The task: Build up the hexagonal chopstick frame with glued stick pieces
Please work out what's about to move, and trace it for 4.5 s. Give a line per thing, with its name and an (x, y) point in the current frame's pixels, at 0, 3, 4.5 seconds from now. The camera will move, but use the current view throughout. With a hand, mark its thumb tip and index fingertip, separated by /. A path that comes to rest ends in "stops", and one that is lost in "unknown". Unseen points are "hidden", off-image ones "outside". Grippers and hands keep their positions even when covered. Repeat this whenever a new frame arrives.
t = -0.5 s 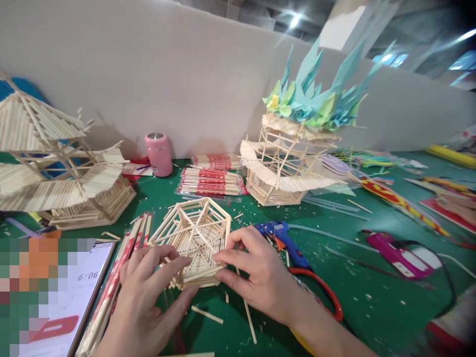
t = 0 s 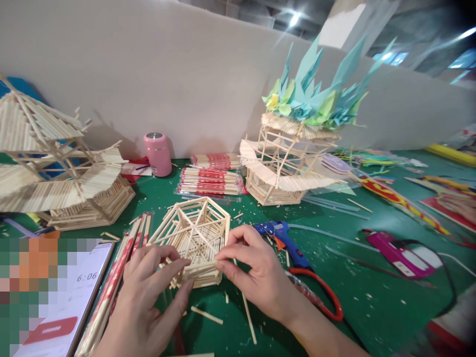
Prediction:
hexagonal chopstick frame: (193, 238) (189, 247) (194, 243)
short wooden stick piece: (199, 270) (200, 280) (197, 276)
left hand: (182, 278)/(190, 268) (174, 318)/(169, 296) (179, 289)/(183, 274)
right hand: (221, 261)/(215, 264) (221, 269)/(216, 272) (217, 274)/(212, 277)

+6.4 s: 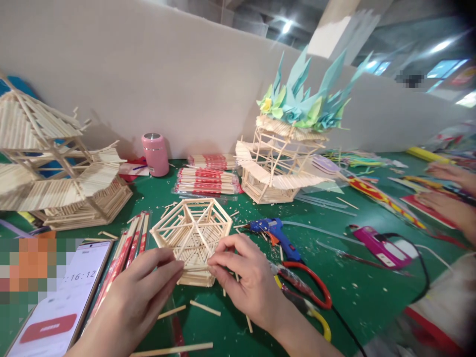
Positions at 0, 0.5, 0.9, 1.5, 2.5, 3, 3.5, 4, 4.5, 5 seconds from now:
short wooden stick piece: (196, 267) (212, 270) hidden hidden (181, 269) (188, 270) (188, 270) (184, 268) (197, 269) (203, 267)
left hand: (179, 276)/(185, 270) (206, 268)/(209, 264) (209, 263)/(211, 275) (208, 265)/(216, 270) (166, 275)/(163, 253) (167, 339)/(183, 308) (154, 315)/(142, 330) (176, 271)/(181, 257) (186, 276)/(192, 272) (186, 280)/(191, 270)
right hand: (213, 264)/(207, 266) (226, 274)/(224, 252) (222, 266)/(212, 256) (222, 264)/(212, 259) (195, 270)/(193, 267) (169, 327)/(173, 325) (269, 240)/(275, 253) (197, 264)/(193, 266) (209, 267)/(204, 267) (213, 264)/(212, 265)

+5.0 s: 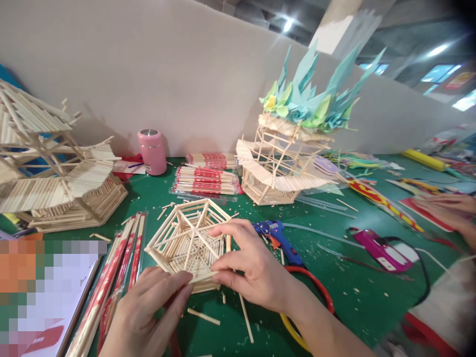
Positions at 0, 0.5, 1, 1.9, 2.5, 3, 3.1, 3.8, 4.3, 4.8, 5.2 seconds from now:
hexagonal chopstick frame: (190, 242) (190, 243) (190, 245) (191, 254) (188, 253) (186, 249) stops
short wooden stick piece: (204, 316) (204, 316) (204, 316) (204, 316) (204, 316) (204, 316) (204, 316) (222, 307) (192, 287) (199, 287) (202, 286)
left hand: (183, 291)/(189, 279) (184, 290)/(190, 279) (187, 293)/(189, 265) (162, 283)/(164, 275) (177, 333)/(176, 295) (157, 327)/(156, 293) (158, 344)/(160, 319) outside/(167, 342) (171, 311)/(176, 291) (174, 296)/(182, 286) (175, 298)/(182, 290)
right hand: (213, 273)/(212, 274) (222, 269)/(218, 270) (222, 277)/(212, 255) (227, 275)/(222, 286) (225, 242)/(217, 234) (236, 241)/(230, 230) (236, 271)/(232, 275) (236, 304)/(225, 306) (204, 280)/(196, 282) (209, 283)/(201, 268) (220, 278)/(214, 261)

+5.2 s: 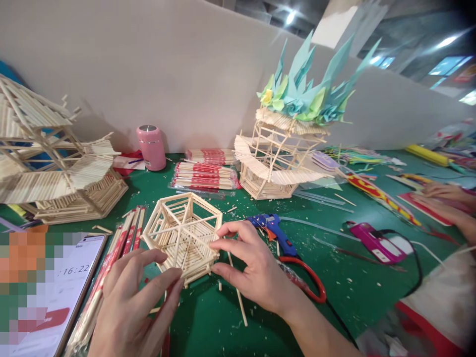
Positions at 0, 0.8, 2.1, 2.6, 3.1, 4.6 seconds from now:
short wooden stick piece: (197, 271) (197, 269) (197, 268) (199, 271) (196, 271) (207, 306)
left hand: (172, 281)/(178, 274) (174, 279)/(180, 274) (172, 275)/(179, 273) (170, 280)/(179, 273) (168, 282)/(177, 272) (127, 328)/(133, 311)
right hand: (214, 264)/(208, 248) (212, 260)/(206, 244) (211, 263)/(221, 211) (217, 268)/(231, 211) (211, 271)/(206, 253) (223, 298)/(217, 303)

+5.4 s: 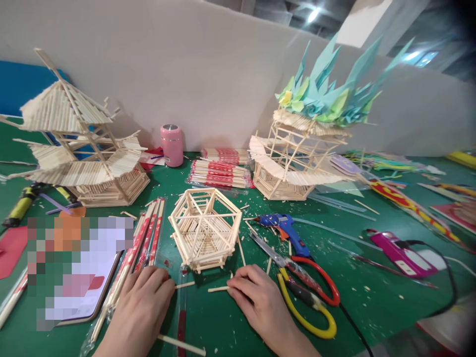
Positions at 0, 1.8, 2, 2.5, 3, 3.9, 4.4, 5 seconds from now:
medium wooden stick piece: (182, 286) (212, 281) (208, 264) (213, 256) stops
right hand: (233, 287)/(227, 290) (236, 275)/(225, 266) (236, 263)/(228, 250) (237, 258)/(233, 244) (236, 253)/(234, 243) (233, 253)/(232, 243) (234, 253)/(232, 240) (236, 252)/(231, 237)

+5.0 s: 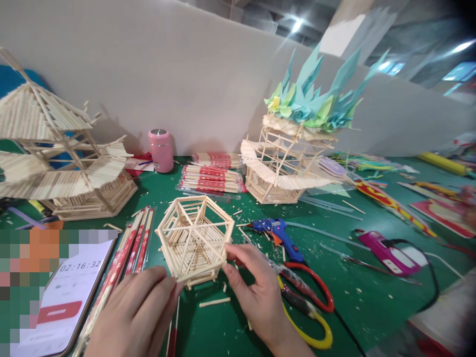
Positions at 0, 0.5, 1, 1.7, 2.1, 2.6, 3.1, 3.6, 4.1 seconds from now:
blue hot glue gun: (278, 233) (278, 233) (278, 233) (279, 231) (279, 229) (303, 223) (292, 244) (281, 260) (278, 257)
medium wooden stick piece: (202, 272) (201, 271) (220, 253) (241, 232) (235, 225) (220, 211) (217, 213) (221, 213) (222, 212)
right hand: (228, 265)/(222, 250) (228, 265)/(223, 252) (261, 242)/(257, 231) (288, 243)/(287, 233) (288, 243)/(286, 241) (316, 244)/(299, 232) (295, 265)/(282, 253) (286, 282)/(273, 273) (284, 276)/(267, 262)

